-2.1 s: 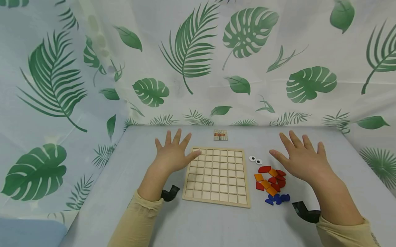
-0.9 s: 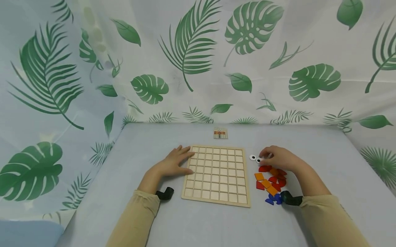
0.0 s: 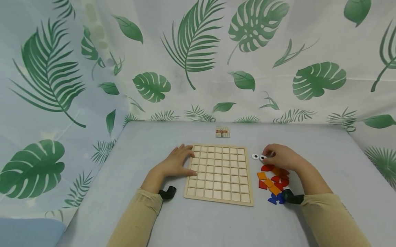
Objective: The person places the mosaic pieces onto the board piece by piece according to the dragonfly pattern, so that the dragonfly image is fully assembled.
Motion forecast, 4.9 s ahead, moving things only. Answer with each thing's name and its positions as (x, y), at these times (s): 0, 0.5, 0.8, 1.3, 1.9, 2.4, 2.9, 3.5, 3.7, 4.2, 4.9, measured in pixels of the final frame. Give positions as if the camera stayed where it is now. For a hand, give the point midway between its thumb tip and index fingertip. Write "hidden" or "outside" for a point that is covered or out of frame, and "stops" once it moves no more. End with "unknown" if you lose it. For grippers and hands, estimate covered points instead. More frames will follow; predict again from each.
white eye tile: (262, 158) (249, 151) (234, 149) (221, 151) (211, 154) stops
right hand: (268, 159) (255, 152) (240, 150) (228, 151) (218, 153) (217, 155) (217, 154) (228, 149) (244, 148) (261, 155) (259, 157)

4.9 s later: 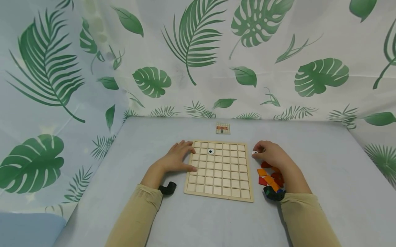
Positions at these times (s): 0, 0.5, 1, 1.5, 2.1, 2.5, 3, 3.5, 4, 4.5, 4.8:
white eye tile: (255, 152) (255, 153) (251, 149) (234, 148) (220, 151) stops
right hand: (260, 153) (261, 154) (255, 150) (240, 148) (225, 151) (224, 152) (225, 151) (225, 151) (229, 147) (256, 147) (274, 156)

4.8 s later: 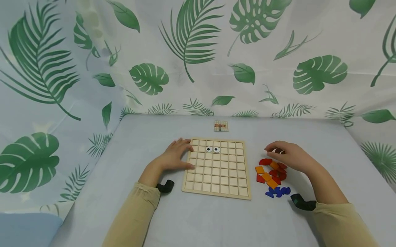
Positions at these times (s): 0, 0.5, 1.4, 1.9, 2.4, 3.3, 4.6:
red quarter-circle tile: (282, 166) (282, 165) (281, 164) (275, 156) (252, 149) (220, 151) (216, 156)
right hand: (271, 153) (285, 164) (285, 164) (279, 158) (257, 152) (225, 153) (222, 156)

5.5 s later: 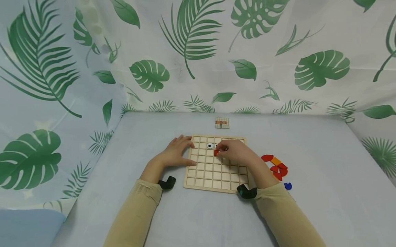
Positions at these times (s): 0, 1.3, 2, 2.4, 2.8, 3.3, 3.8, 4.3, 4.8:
red quarter-circle tile: (265, 158) (264, 158) (263, 158) (262, 157) (257, 151) (241, 147) (225, 149) (213, 150) (210, 152)
right hand: (223, 152) (269, 152) (270, 157) (269, 157) (264, 152) (247, 148) (232, 149) (220, 151) (216, 152)

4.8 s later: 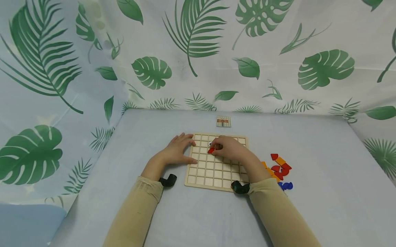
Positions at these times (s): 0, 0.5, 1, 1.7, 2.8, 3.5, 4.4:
red quarter-circle tile: (274, 156) (274, 156) (274, 156) hidden (274, 156) (273, 156) (263, 151)
right hand: (218, 150) (218, 150) (221, 148) (260, 146) (278, 157) (276, 158) (267, 153)

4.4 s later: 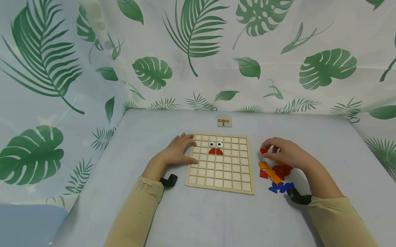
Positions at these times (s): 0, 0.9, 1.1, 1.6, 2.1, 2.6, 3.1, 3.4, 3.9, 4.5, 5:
red quarter-circle tile: (264, 151) (234, 153) (228, 154) (221, 155) (220, 157) stops
right hand: (268, 153) (239, 155) (233, 156) (225, 158) (224, 160) (225, 159) (225, 158) (226, 157) (227, 156) (267, 154) (290, 166)

